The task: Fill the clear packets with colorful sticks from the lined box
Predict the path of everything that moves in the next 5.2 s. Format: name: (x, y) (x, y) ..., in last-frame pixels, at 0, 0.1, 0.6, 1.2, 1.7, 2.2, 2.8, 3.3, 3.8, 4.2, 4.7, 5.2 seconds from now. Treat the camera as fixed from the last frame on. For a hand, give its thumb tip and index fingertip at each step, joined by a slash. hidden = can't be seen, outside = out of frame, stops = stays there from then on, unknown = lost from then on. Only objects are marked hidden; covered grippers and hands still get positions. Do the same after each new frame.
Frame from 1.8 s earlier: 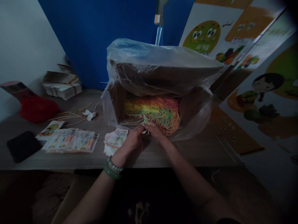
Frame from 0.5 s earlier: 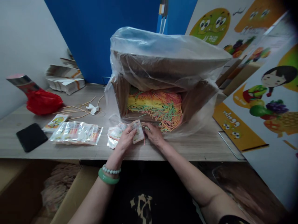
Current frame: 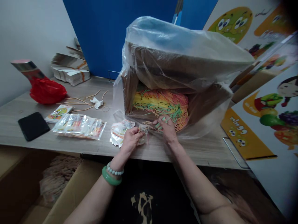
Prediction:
clear printed packet: (142, 134) (143, 135) (146, 137) (144, 137) (145, 138) (145, 138) (146, 135) (155, 118) (150, 122) (122, 132) (89, 127) (93, 129)
clear printed packet: hidden hidden hidden hidden hidden hidden hidden hidden hidden hidden (124, 131) (134, 129)
bunch of colorful sticks: (161, 123) (163, 121) (157, 121) (154, 123) (155, 123) (156, 120) (150, 125) (156, 117) (150, 122) (123, 132) (107, 131) (93, 130)
left hand: (147, 131)/(141, 136) (148, 132)/(142, 137) (151, 134)/(147, 136) (152, 134)/(144, 139) (152, 135)/(147, 138) (153, 136)/(146, 139) (151, 133)/(147, 138) (155, 113)/(156, 113) (148, 115)/(151, 115) (121, 127)/(122, 128) (93, 123)/(87, 118) (139, 128)/(135, 127)
right hand: (158, 119)/(159, 120) (161, 115)/(162, 117) (153, 116)/(155, 118) (153, 117)/(155, 119) (153, 117)/(156, 119) (157, 116)/(159, 117) (148, 122)/(151, 123) (159, 104)/(151, 105) (153, 122)/(152, 122) (132, 135)/(131, 136) (132, 130)/(132, 125) (143, 129)/(139, 132)

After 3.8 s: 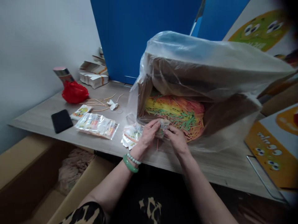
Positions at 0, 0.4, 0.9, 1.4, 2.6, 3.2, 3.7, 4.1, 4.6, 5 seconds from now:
clear printed packet: (162, 128) (131, 136) (103, 127) (111, 130) stops
clear printed packet: hidden hidden (134, 133) (145, 133) (164, 146) (164, 129) (162, 128) (154, 126) (152, 137) (155, 139)
bunch of colorful sticks: (162, 128) (134, 136) (119, 132) (107, 130) stops
bunch of colorful sticks: hidden hidden hidden hidden hidden hidden hidden (159, 132) (165, 131) (168, 129)
left hand: (160, 122)/(162, 121) (133, 130)/(133, 131) (107, 123)/(102, 118) (150, 133)/(146, 131) (162, 147)/(164, 151) (164, 128)/(166, 124) (164, 128)/(165, 125) (156, 127)/(156, 124) (157, 135)/(154, 137) (160, 139)/(155, 142)
right hand: (164, 128)/(162, 128) (142, 139)/(141, 140) (142, 134)/(142, 129) (153, 134)/(149, 136) (195, 123)/(190, 120) (158, 130)/(156, 127) (156, 129)/(154, 127) (157, 134)/(154, 131) (166, 128)/(166, 127) (172, 119)/(172, 121)

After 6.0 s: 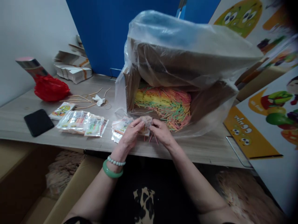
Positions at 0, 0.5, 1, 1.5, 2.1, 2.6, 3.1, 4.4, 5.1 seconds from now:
clear printed packet: (145, 126) (99, 130) (98, 124) (97, 128) stops
bunch of colorful sticks: (145, 127) (99, 131) stops
bunch of colorful sticks: hidden hidden hidden hidden hidden hidden hidden (174, 121) (154, 117)
left hand: (147, 122)/(148, 120) (101, 121)/(102, 121) (103, 122)/(104, 123) (124, 126)/(125, 123) (149, 133)/(151, 133) (144, 137)/(152, 131) (148, 133)/(154, 130) (149, 135)/(152, 136) (156, 121)/(153, 111)
right hand: (148, 127)/(149, 129) (156, 142)/(146, 141) (145, 143)/(145, 145) (145, 157)/(143, 151) (152, 121)/(152, 122) (151, 129)/(151, 130) unknown

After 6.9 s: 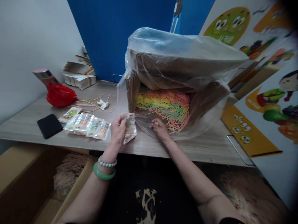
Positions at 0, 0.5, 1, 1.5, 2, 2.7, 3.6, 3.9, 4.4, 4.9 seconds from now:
clear printed packet: (129, 124) (147, 130) (148, 134) (148, 132) (150, 130) (160, 116) (111, 128) (100, 127) (96, 129) (96, 129)
bunch of colorful sticks: (156, 124) (156, 125) (156, 128) (159, 127) (156, 122) (160, 114) (111, 128) (105, 129) (96, 130) (96, 130)
left hand: (127, 120)/(129, 122) (149, 125)/(149, 125) (150, 131)/(149, 130) (150, 133)/(148, 134) (153, 133)/(147, 136) (163, 111)/(163, 112) (117, 120)/(118, 122) (103, 123)/(100, 122) (124, 128)/(120, 127) (117, 122)/(120, 122)
right hand: (154, 124)/(153, 123) (152, 125)/(152, 127) (152, 128)/(150, 129) (155, 126)/(155, 127) (155, 115)/(156, 118) (169, 102)/(164, 99) (152, 125)/(150, 126) (155, 133)/(151, 134) (170, 125)/(166, 125) (172, 114)/(168, 114)

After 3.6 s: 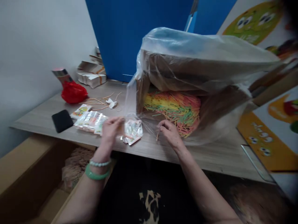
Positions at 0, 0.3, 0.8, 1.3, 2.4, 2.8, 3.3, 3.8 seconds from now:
clear printed packet: (119, 127) (109, 125) (105, 126) stops
clear printed packet: hidden hidden (135, 130) (132, 128) (138, 123) (161, 124) (164, 127) (171, 130)
bunch of colorful sticks: (119, 127) (113, 127) (105, 128) stops
bunch of colorful sticks: hidden hidden hidden hidden (180, 112) (161, 121) hidden hidden
left hand: (125, 120)/(126, 121) (111, 122)/(108, 120) (131, 128)/(127, 126) (125, 122)/(127, 121) (143, 119)/(142, 119) (159, 123)/(160, 126) (160, 124)/(163, 126) (167, 128)/(171, 129)
right hand: (159, 128)/(158, 129) (162, 135)/(158, 137) (178, 128)/(174, 128) (181, 118)/(176, 117) (177, 114)/(174, 112) (165, 125)/(160, 122) (158, 128)/(156, 128) (161, 125)/(158, 125)

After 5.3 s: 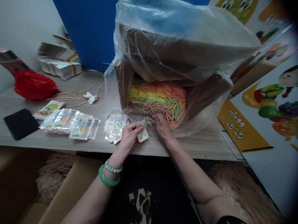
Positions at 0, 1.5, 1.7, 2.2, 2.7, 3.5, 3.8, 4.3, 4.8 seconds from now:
clear printed packet: (142, 131) (147, 134) (145, 128) (136, 130) (87, 126) (92, 130) stops
clear printed packet: hidden hidden hidden (112, 125) (112, 125) (124, 117) (132, 121) (131, 122) (140, 126)
bunch of colorful sticks: (151, 121) (152, 120) (146, 126) (134, 130) (116, 130) (92, 131) stops
left hand: (145, 127)/(145, 128) (152, 130)/(149, 131) (149, 124)/(149, 126) (139, 124)/(141, 124) (87, 119)/(85, 114) (130, 117)/(128, 114) (135, 121)/(134, 119) (135, 122)/(135, 121) (144, 126)/(145, 124)
right hand: (155, 117)/(153, 118) (149, 116)/(151, 119) (147, 120)/(147, 120) (141, 128)/(143, 132) (121, 125)/(125, 120) (148, 110)/(145, 110) (154, 99)/(151, 98) (158, 98)/(157, 97) (165, 105)/(164, 105)

